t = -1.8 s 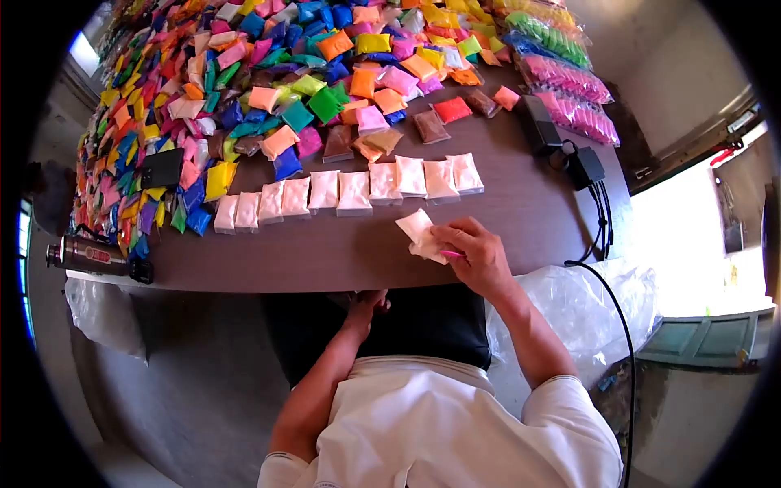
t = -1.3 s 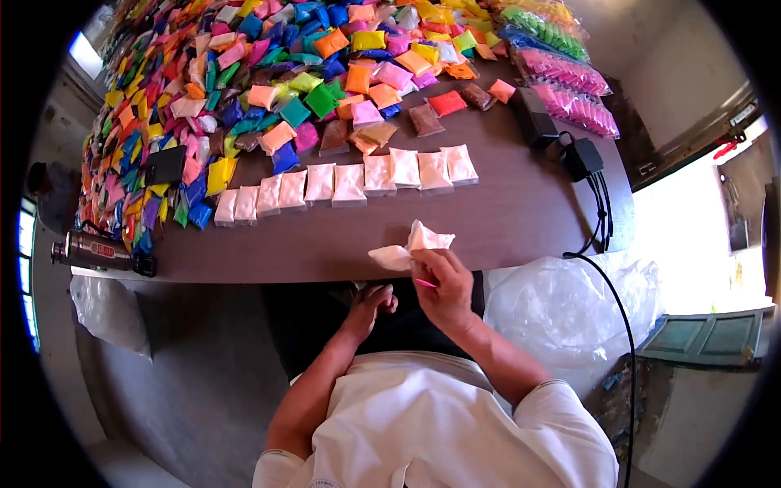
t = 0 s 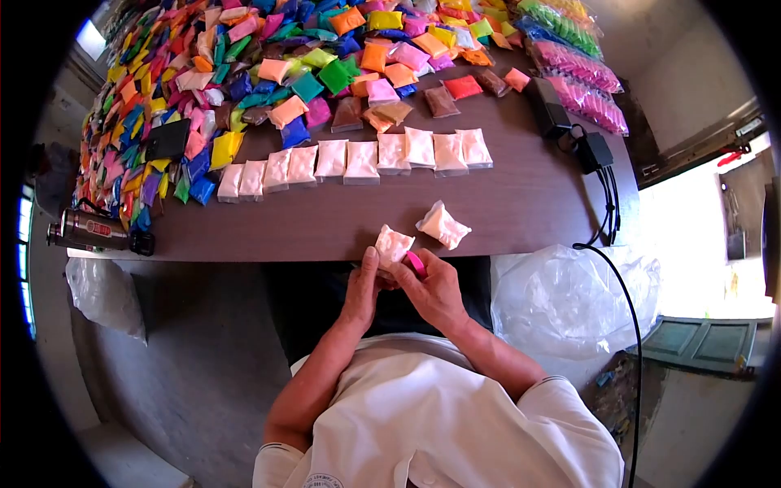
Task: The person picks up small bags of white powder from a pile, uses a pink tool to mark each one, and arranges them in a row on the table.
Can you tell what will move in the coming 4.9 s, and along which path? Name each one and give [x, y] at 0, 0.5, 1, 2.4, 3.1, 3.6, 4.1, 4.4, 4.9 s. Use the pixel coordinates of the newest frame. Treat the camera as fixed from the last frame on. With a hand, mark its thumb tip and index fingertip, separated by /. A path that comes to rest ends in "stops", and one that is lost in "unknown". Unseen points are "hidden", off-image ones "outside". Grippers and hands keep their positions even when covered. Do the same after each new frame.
pink plastic tool: [415, 262] [428, 266] [430, 270] [437, 268] [447, 272] [440, 279] [439, 283] [437, 281] [441, 277]
small bag of white powder: [392, 246] [398, 266] [407, 277] [409, 282] [414, 287] [413, 287] [413, 288] [411, 286] [416, 291]
left hand: [365, 249]/[395, 259] [375, 268]/[401, 287] [391, 289]/[410, 309] unknown
right hand: [395, 269]/[406, 268] [400, 272]/[397, 269] [405, 278]/[401, 283] [410, 277]/[403, 275] [423, 279]/[411, 277] [418, 287]/[409, 294] [417, 290]/[409, 295] [417, 287]/[409, 288] [415, 289]/[412, 284]

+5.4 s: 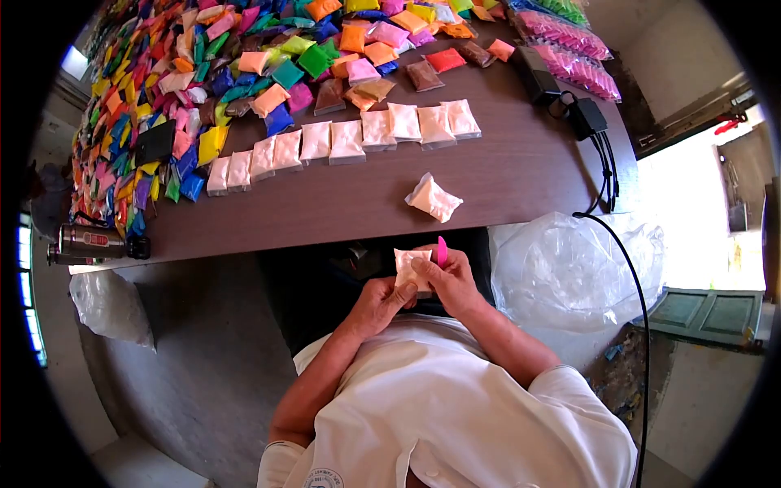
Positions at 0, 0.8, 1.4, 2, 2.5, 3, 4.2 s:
pink plastic tool: [442, 251] [434, 259] [426, 262] [430, 262] [433, 261] [435, 261] [510, 101]
small bag of white powder: [412, 268] [407, 268] [409, 266] [407, 268] [406, 266] [409, 267] [490, 114]
right hand: [420, 257]/[411, 258] [411, 269]/[402, 270] [414, 263]/[405, 272] [415, 269]/[407, 277] [416, 268]/[410, 274] [416, 267]/[412, 274] [499, 104]/[506, 109]

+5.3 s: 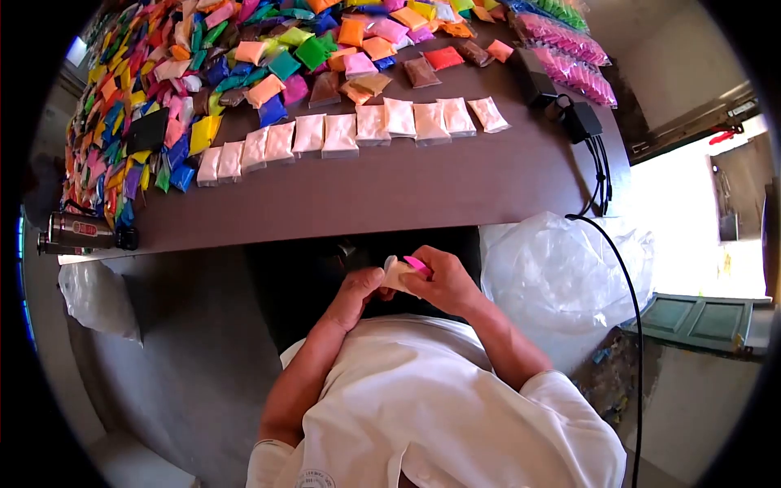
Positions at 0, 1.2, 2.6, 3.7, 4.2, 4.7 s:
pink plastic tool: [416, 264] [425, 251] stops
small bag of white powder: [398, 276] [400, 268] [403, 266] [403, 265] [400, 261] [392, 256]
left hand: [377, 269]/[393, 281] [398, 284]/[398, 301] [405, 285]/[407, 295] [403, 281]/[406, 292] [398, 279]/[403, 293] [381, 268]/[394, 293]
right hand: [407, 277]/[417, 269] [406, 269]/[395, 272] [400, 272]/[395, 274] [411, 258]/[406, 264] [407, 266]/[400, 268] [406, 266]/[396, 268]

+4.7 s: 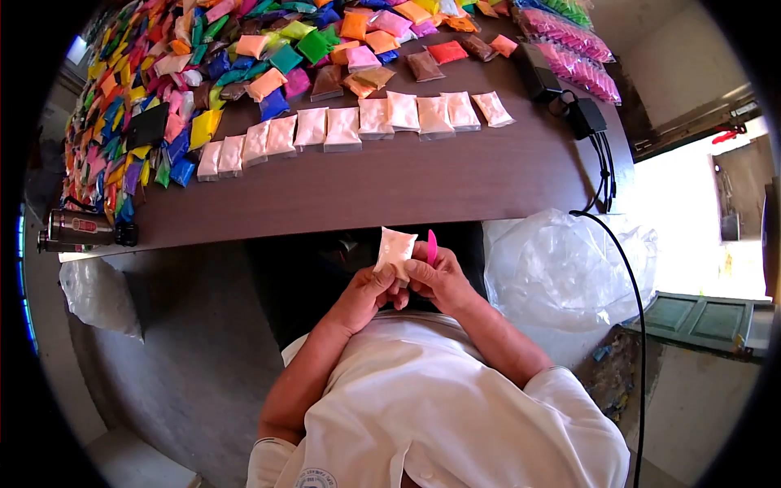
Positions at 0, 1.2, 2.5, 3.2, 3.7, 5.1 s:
pink plastic tool: [432, 246] [431, 244] [531, 99] [494, 88] [432, 90] [261, 171]
small bag of white powder: [395, 251] [406, 258] [509, 107] stops
left hand: [384, 263]/[396, 288] [410, 277]/[408, 301] [383, 254]/[380, 274] [373, 244]/[372, 262] [370, 240]/[371, 256] [383, 240]/[381, 253]
right hand: [409, 261]/[399, 263] [410, 261]/[404, 265] [519, 102]/[525, 106] [479, 98]/[498, 91] [422, 103]/[436, 97] [275, 166]/[254, 137]

